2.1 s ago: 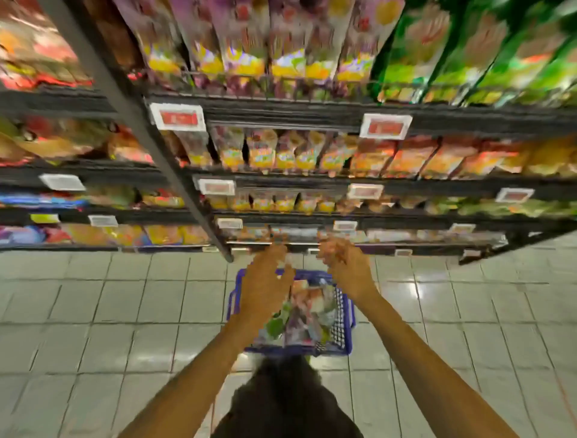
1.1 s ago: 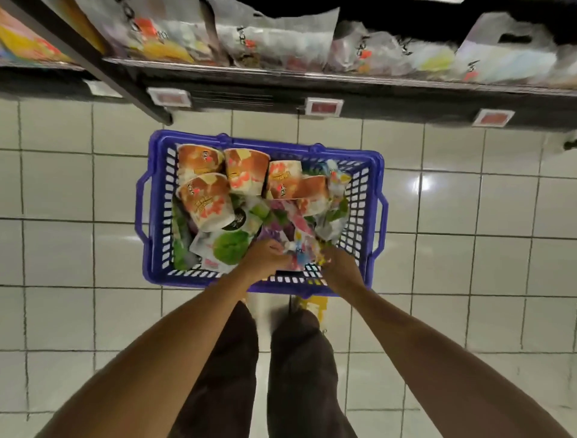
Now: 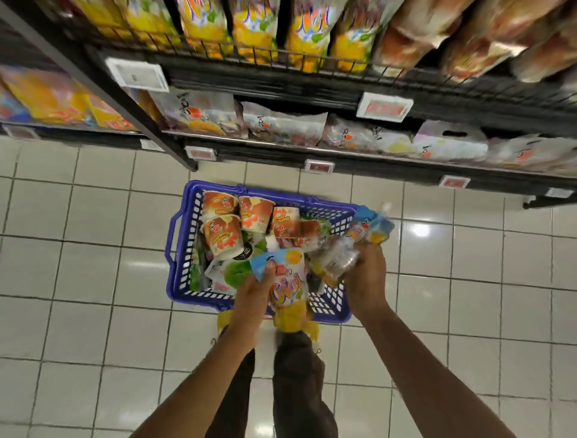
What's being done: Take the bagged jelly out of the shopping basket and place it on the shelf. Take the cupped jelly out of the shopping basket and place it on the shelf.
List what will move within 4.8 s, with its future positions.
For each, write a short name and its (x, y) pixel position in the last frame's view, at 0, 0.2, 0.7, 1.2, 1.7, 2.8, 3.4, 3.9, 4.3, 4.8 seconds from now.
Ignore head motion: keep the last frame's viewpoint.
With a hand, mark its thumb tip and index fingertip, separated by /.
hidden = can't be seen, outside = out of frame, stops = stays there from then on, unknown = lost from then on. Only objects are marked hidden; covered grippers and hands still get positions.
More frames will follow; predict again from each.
blue and yellow spouted jelly pouch: (286, 287) (226, 270) hidden hidden hidden hidden hidden hidden hidden hidden
blue and yellow spouted jelly pouch: (350, 247) (379, 241) hidden hidden hidden hidden hidden hidden hidden hidden
left hand: (273, 262)/(282, 264) (200, 220)/(257, 230) unknown
right hand: (351, 241)/(347, 237) (370, 213)/(351, 210) unknown

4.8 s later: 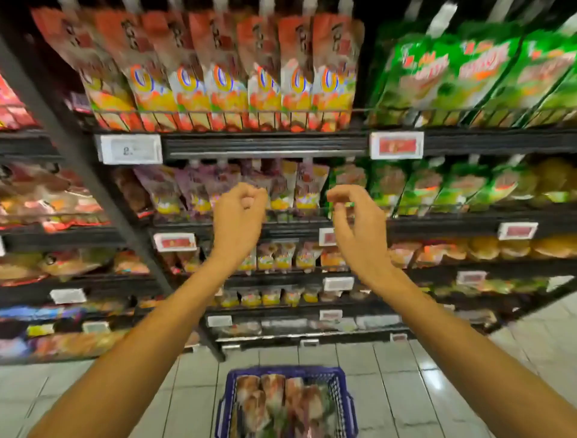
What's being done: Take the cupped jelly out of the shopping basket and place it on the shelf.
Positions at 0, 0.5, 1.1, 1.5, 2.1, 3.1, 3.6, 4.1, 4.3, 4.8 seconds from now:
blue plastic shopping basket: (287, 406) (287, 406) (286, 421) (286, 425) outside outside outside outside outside outside
left hand: (260, 190)/(257, 211) (235, 378)/(248, 392) (230, 423)/(217, 425) (230, 422)/(224, 428) (245, 424)/(232, 431) (441, 420)/(423, 413) outside/(563, 382) outside outside outside
right hand: (340, 202)/(329, 193) (345, 387)/(339, 380) (343, 424)/(353, 420) (341, 419)/(349, 423) outside outside outside outside outside outside

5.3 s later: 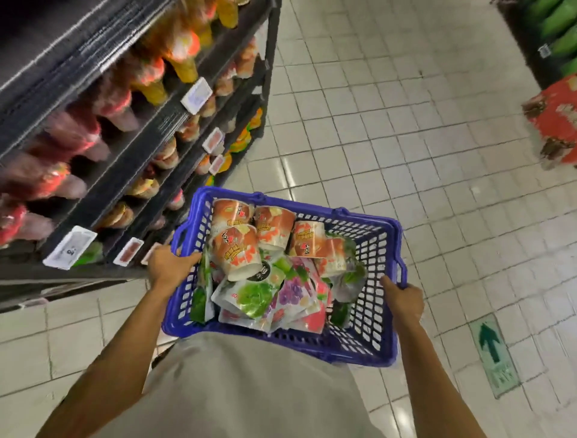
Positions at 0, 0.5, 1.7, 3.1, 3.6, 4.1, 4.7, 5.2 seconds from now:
blue plastic shopping basket: (287, 275) (297, 239) (257, 242) (257, 246) (257, 246) (257, 246) hidden hidden
orange and white jelly cup: (238, 252) (238, 252) (238, 252) (236, 258) (237, 258) (195, 237) hidden hidden
orange and white jelly cup: (307, 239) (307, 239) (307, 239) (236, 233) (241, 233) (219, 167) hidden hidden
left hand: (201, 254)/(188, 256) (242, 285)/(246, 301) (226, 285)/(227, 290) (240, 253)/(233, 263) (245, 254)/(234, 259) (202, 238)/(184, 242) unknown
right hand: (382, 276)/(387, 291) (330, 166)/(342, 172) (273, 202)/(280, 200) (247, 233)/(256, 236) (258, 246)/(253, 236) (236, 185)/(229, 201) unknown

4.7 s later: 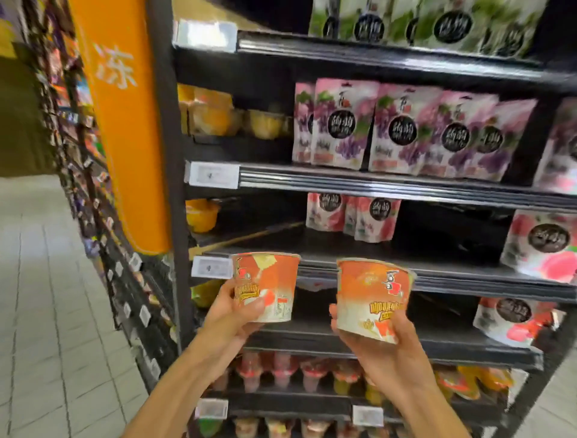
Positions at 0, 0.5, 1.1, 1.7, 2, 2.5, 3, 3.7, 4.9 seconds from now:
orange and white jelly cup: (265, 286) (288, 33) outside outside outside outside outside outside hidden
orange and white jelly cup: (372, 299) (478, 68) outside outside outside outside outside outside outside
left hand: (273, 316)/(261, 276) (314, 58)/(273, 29) outside outside outside outside outside outside outside
right hand: (395, 314)/(350, 289) (487, 79)/(450, 74) outside outside outside outside outside outside outside

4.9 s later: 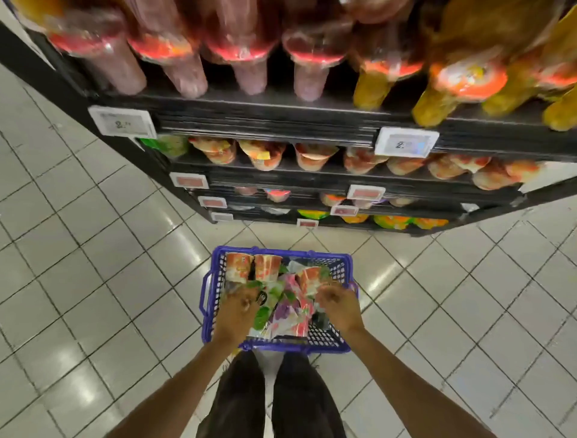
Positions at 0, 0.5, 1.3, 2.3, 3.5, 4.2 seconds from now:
left hand: (254, 302)/(258, 300) (273, 282)/(261, 272) (268, 280)/(260, 272) unknown
right hand: (321, 298)/(316, 298) (313, 287)/(321, 282) (310, 287)/(301, 287) unknown

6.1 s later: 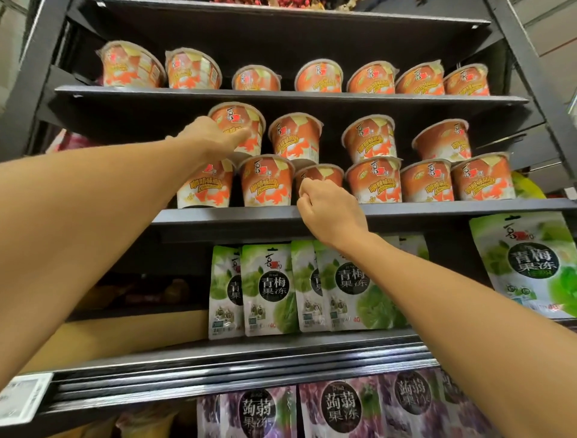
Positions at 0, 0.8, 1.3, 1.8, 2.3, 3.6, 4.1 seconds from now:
orange and white jelly cup: (237, 132) (221, 134) hidden hidden hidden hidden hidden
left hand: (252, 128)/(212, 135) (224, 226)/(227, 237) outside unknown
right hand: (304, 192)/(304, 201) (309, 236)/(308, 204) outside unknown

